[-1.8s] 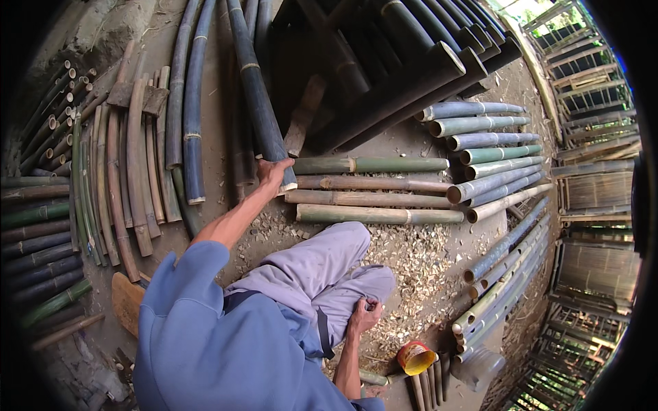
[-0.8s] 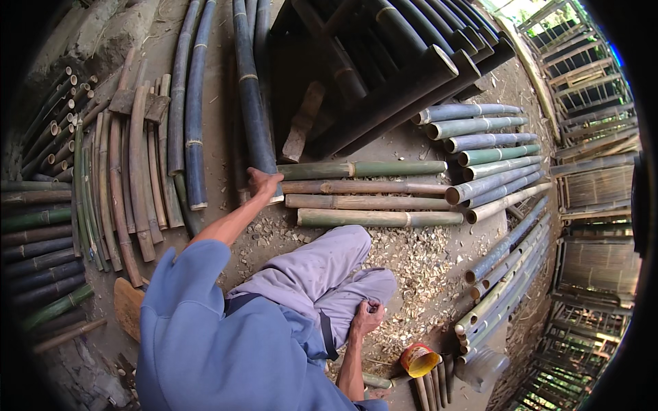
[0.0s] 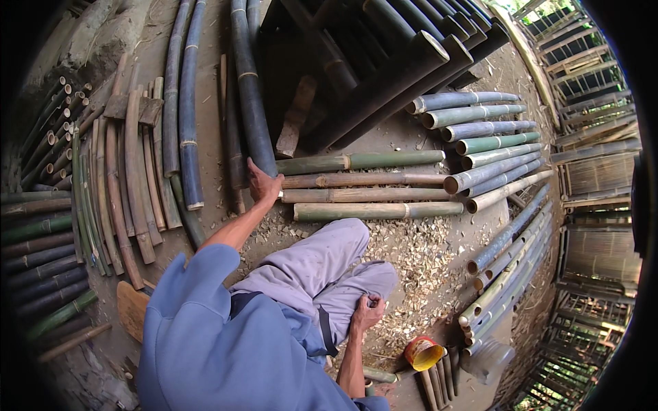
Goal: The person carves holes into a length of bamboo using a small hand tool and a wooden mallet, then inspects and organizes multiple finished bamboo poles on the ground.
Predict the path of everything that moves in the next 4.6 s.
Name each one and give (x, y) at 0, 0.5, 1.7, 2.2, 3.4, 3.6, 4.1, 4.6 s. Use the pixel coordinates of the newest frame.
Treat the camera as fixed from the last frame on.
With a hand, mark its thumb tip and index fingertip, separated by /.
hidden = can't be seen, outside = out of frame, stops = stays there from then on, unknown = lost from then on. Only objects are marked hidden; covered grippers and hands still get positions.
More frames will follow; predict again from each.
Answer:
long dark blue bamboo pole: (249, 90) (254, 88) (286, 87) (289, 84) (252, 79) (234, 88) (207, 105) (215, 102)
left hand: (282, 174)/(251, 158) (282, 172)/(264, 175) (274, 168)/(257, 172) (267, 170)/(256, 174) (236, 177)/(266, 184) (223, 185)/(250, 195) (200, 205)/(214, 214) (242, 196)/(227, 191)

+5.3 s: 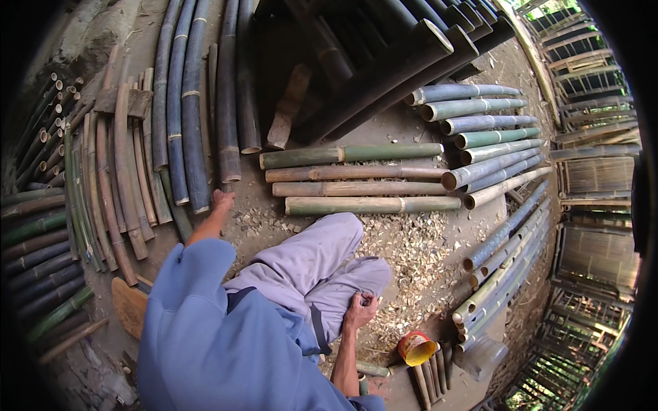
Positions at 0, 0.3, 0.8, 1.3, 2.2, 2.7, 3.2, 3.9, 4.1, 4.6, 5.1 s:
pale cream bamboo pole: (510, 185) (510, 185) (510, 185) (510, 185) (510, 185) (510, 185) (510, 185) (510, 185) (510, 185) (503, 197) (507, 227)
left hand: (235, 195)/(225, 193) (227, 201)/(217, 197) (222, 198)/(210, 187) (276, 195)/(280, 179) (346, 175)/(341, 162) (346, 175)/(341, 162) (342, 172)/(337, 160) stops
right hand: (359, 294)/(364, 296) (357, 293)/(362, 295) (358, 295)/(362, 297) (350, 293)/(357, 294) (339, 294)/(347, 297) (338, 292)/(345, 295) (336, 292)/(345, 295) (428, 243)/(435, 243) (462, 210)/(471, 205) (463, 208)/(472, 205) (469, 271)/(477, 258)

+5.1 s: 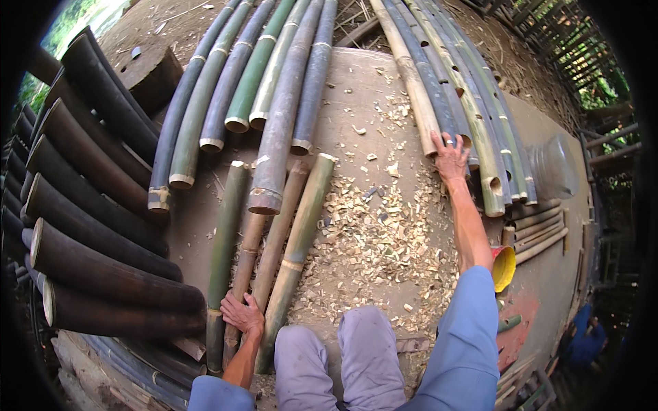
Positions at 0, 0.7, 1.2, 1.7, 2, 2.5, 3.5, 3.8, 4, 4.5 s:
pale cream bamboo pole: (407, 68) (405, 85) stops
clear plastic jug: (550, 171) (550, 171) (550, 171) (556, 171) (553, 168) (564, 171) stops
slim dark gray bamboo pole: (508, 115) (508, 115) (508, 115) (508, 115) (508, 115) (508, 115) (540, 151) (537, 147) stops
green bamboo pole with holes: (497, 111) (497, 111) (497, 111) (497, 111) (497, 111) (497, 111) (497, 111) (546, 154) (540, 151) (533, 148)
left hand: (245, 295)/(230, 293) (240, 293)/(225, 291) (294, 291)/(286, 274) (425, 248)/(419, 226) (420, 249)/(417, 226) stops
right hand: (444, 153)/(432, 133) (467, 212)/(475, 192) (498, 279)/(508, 268) (556, 195)/(570, 185) (554, 180)/(566, 173) (533, 171)/(551, 161) (533, 197)/(531, 208) (518, 186)/(521, 203) (522, 192)/(519, 200) (527, 191)/(518, 196)

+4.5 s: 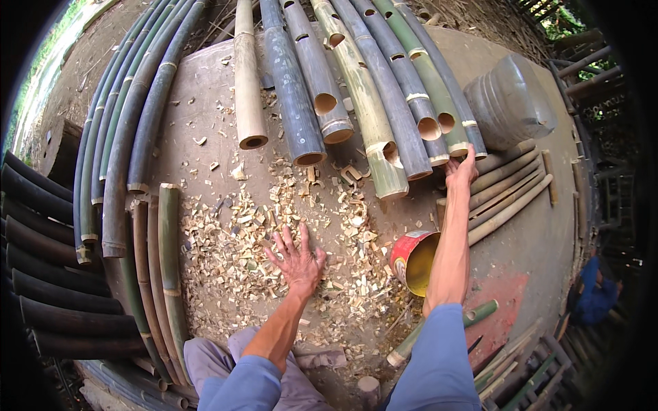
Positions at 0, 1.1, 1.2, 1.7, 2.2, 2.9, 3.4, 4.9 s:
gray bamboo pole with holes: (314, 63) (314, 63) (314, 63) (314, 63) (314, 63) (316, 62) (325, 69) (332, 67)
speckled blue bamboo pole: (286, 75) (286, 75) (286, 75) (286, 75) (286, 75) (286, 75) (286, 75) (301, 86)
right hand: (470, 143)/(462, 151) (436, 168)/(412, 171) (436, 174)/(434, 179) (417, 178)/(379, 178) (379, 170)/(380, 174) (331, 131)/(350, 131) (362, 127)/(351, 136) (334, 132)/(332, 140)

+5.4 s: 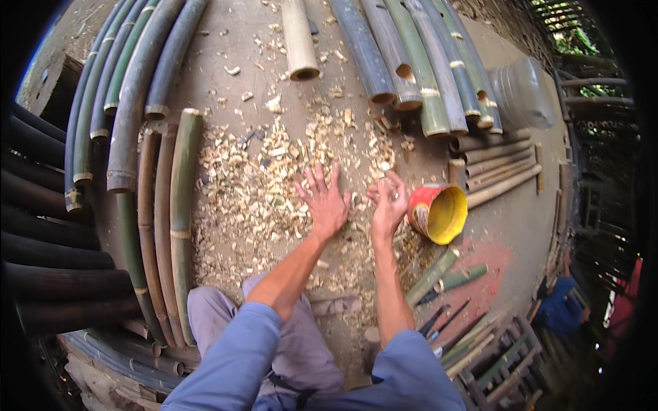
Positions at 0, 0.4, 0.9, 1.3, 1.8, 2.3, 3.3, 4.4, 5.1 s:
pale cream bamboo pole: (295, 21) (295, 21) (295, 21) (295, 21) outside outside (298, 4) (250, 2) (228, 12)
speckled blue bamboo pole: (360, 38) (360, 38) (360, 38) (360, 38) (360, 38) (360, 38) (354, 15) outside outside
left hand: (347, 189)/(336, 166) (279, 195)/(289, 186) (224, 202)/(231, 199) (201, 225)/(178, 202) (202, 222)/(185, 199) (202, 222)/(186, 200) (201, 225)/(184, 201) (202, 224)/(188, 202) (203, 222)/(190, 200)
right hand: (382, 180)/(386, 173) (301, 243)/(300, 230) (350, 218)/(351, 206) (425, 139)/(446, 122) (302, 78)/(327, 50) (310, 71)/(339, 53) (384, 85)/(388, 89) (243, 83)/(255, 63) (221, 95)/(227, 73)

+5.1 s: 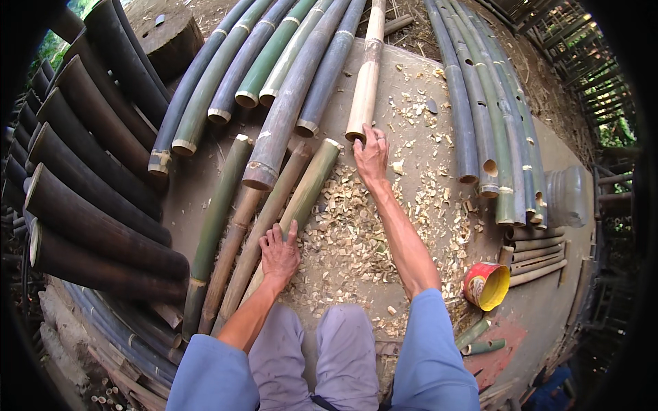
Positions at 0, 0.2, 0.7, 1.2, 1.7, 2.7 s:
dark blue-gray bamboo pole: (333, 59) (333, 59) (349, 60) (341, 58) (349, 57) (338, 218)
left hand: (294, 244)/(295, 220) (292, 244)/(294, 220) (296, 247)/(298, 223) (296, 248)/(299, 222) (299, 247)/(304, 221) (322, 325)/(321, 315)
right hand: (356, 139)/(366, 122) (321, 121)/(339, 113) (312, 111)/(346, 109) (313, 114)/(348, 105) (320, 116)/(359, 96) (300, 363)/(335, 333)

